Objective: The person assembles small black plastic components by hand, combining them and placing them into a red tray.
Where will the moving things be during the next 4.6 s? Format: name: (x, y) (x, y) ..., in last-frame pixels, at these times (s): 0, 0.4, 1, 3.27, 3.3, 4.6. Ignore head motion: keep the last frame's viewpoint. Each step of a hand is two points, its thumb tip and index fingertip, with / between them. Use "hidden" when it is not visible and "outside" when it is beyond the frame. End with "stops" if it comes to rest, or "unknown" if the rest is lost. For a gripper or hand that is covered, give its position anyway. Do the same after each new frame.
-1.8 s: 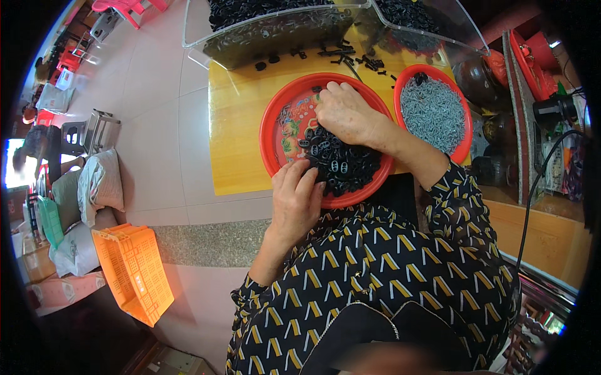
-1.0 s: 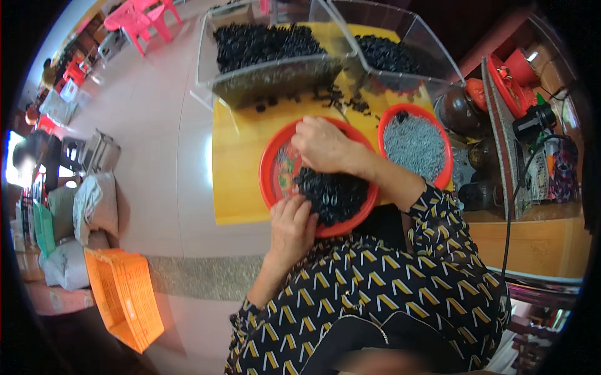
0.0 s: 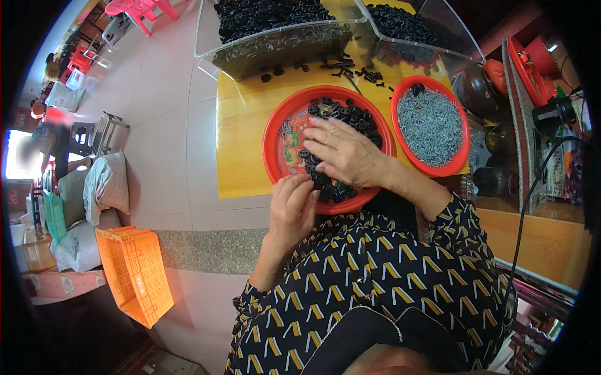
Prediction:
left hand: (315, 194)/(313, 184) (302, 192)/(298, 184) (315, 208)/(304, 188) (254, 256)/(281, 231) (253, 210)/(271, 182) (254, 165)/(258, 155)
right hand: (321, 170)/(310, 144) (325, 178)/(314, 159) (322, 185)/(318, 177) (337, 208)/(334, 202) (327, 231)/(322, 225) outside/(293, 365)

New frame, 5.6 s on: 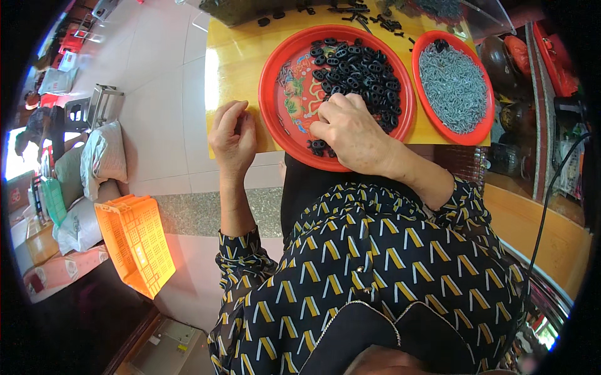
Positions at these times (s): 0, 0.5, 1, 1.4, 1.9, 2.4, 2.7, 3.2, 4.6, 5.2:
small black plastic plunger insert: hidden hidden hidden (327, 117) (342, 118) (351, 121) (350, 124) (348, 128) (384, 110) (365, 117)
black oval cord lock housing: hidden hidden hidden hidden hidden hidden hidden hidden (334, 93) (349, 117)
left hand: (245, 114)/(244, 105) (274, 119)/(272, 114) (274, 126)/(273, 118) (292, 112)/(292, 110) (327, 120)/(318, 102) (332, 124)/(322, 105) (333, 124)/(323, 105) (339, 129)/(330, 112) (327, 92)/(333, 82) (343, 122)/(347, 105)
right hand: (330, 135)/(324, 133) (325, 132)/(319, 126) (325, 136)/(321, 131) (335, 119)/(337, 114) (346, 118)/(345, 112) (359, 123)/(353, 115) (354, 128)/(351, 119) (352, 132)/(354, 126) (385, 112)/(384, 100) (373, 119)/(369, 110)

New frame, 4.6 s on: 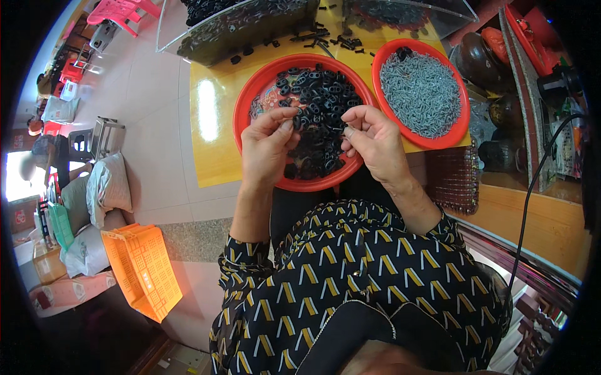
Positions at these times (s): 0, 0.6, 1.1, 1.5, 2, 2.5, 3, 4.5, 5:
small black plastic plunger insert: (345, 129) (324, 139) (327, 142) (323, 147) (321, 150) (318, 152) (323, 161) hidden hidden
black oval cord lock housing: (297, 121) (309, 141) (308, 148) (308, 151) (310, 153) (314, 154) (318, 161) hidden hidden
left hand: (291, 121)/(294, 111) (304, 147)/(307, 130) (303, 147)/(306, 137) (308, 158)/(306, 140) (311, 161)/(307, 142) (313, 164)/(310, 145) (315, 168)/(315, 151) (313, 184)/(305, 165) (324, 191)/(315, 179)
right hand: (346, 131)/(344, 119) (331, 140)/(327, 131) (334, 142)/(331, 135) (329, 149)/(328, 142) (326, 154)/(327, 146) (322, 155)/(322, 149) (324, 160)/(322, 154) (362, 61)/(356, 70) (383, 72)/(381, 67)

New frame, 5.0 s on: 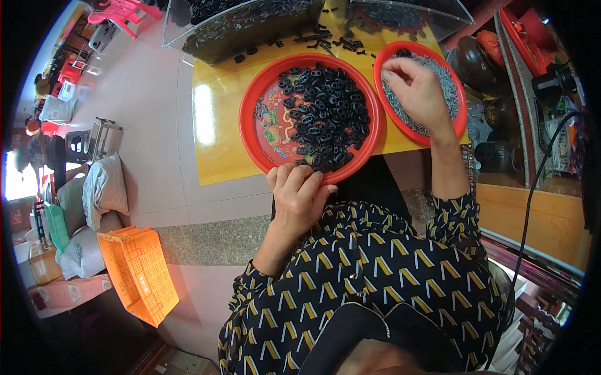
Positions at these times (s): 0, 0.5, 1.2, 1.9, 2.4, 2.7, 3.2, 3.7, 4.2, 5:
left hand: (329, 189)/(321, 176) (265, 127)/(264, 120) (273, 126)/(268, 117) (274, 132)/(271, 121) (268, 132)/(269, 124) (259, 131)/(261, 125) (266, 134)/(264, 130) (264, 134)/(260, 132) (262, 134)/(259, 132) (278, 135)/(278, 128)
right hand: (388, 72)/(386, 68) (382, 105)/(383, 99) (317, 101)/(312, 100) (317, 122)/(311, 118) (323, 131)/(314, 129) (326, 144)/(321, 142) (328, 170)/(329, 169) (330, 165)/(328, 164) (310, 173)/(311, 171) (319, 146)/(316, 134)

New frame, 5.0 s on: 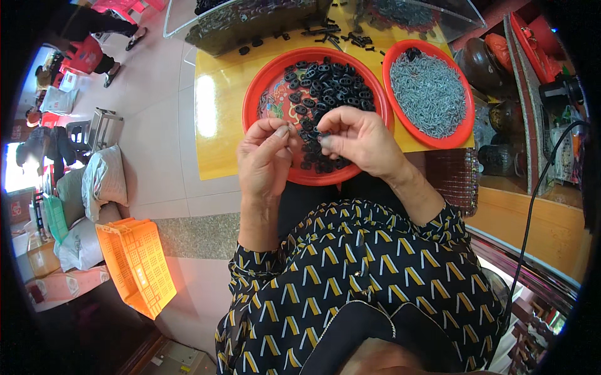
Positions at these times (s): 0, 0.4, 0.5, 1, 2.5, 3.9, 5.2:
small black plastic plunger insert: (324, 135) (303, 132) (301, 134) (288, 136) (320, 143) (323, 143) (339, 127)
left hand: (281, 131)/(282, 124) (272, 133)/(272, 124) (273, 136)/(271, 126) (282, 139)/(280, 130) (304, 141)/(310, 137) (314, 148)/(316, 146) (293, 113)/(300, 104)
right hand: (324, 144)/(320, 130) (308, 131)/(304, 126) (304, 133)/(299, 132) (290, 137)/(291, 139) (325, 144)/(321, 135) (326, 147)/(325, 144) (344, 129)/(340, 126)

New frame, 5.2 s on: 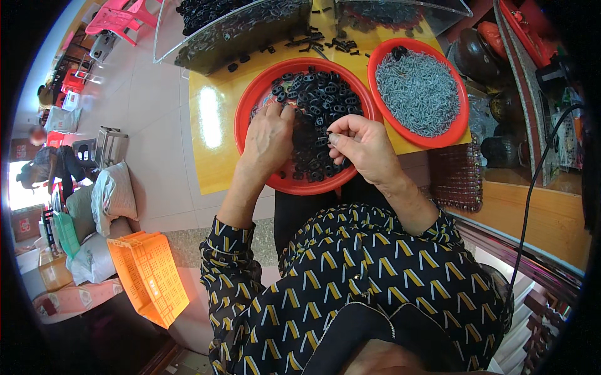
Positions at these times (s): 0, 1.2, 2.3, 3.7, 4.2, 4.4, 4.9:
small black plastic plunger insert: (327, 136) (317, 141) (319, 157) (322, 166) (323, 167) (321, 165) (314, 156)
black oval cord lock housing: hidden (310, 154) (306, 161) (316, 169) (319, 169) (316, 166) (310, 156)
left hand: (284, 125)/(290, 115) (310, 165)/(303, 150) (309, 172)/(300, 150) (317, 177)/(314, 157) (322, 179)/(316, 156) (318, 173)/(314, 155) (314, 167)/(307, 145)
right hand: (332, 137)/(328, 135) (323, 142)/(321, 138) (324, 158)/(325, 156) (324, 164)/(324, 161) (323, 166)/(325, 163) (320, 164)/(323, 161) (325, 149)/(322, 151)

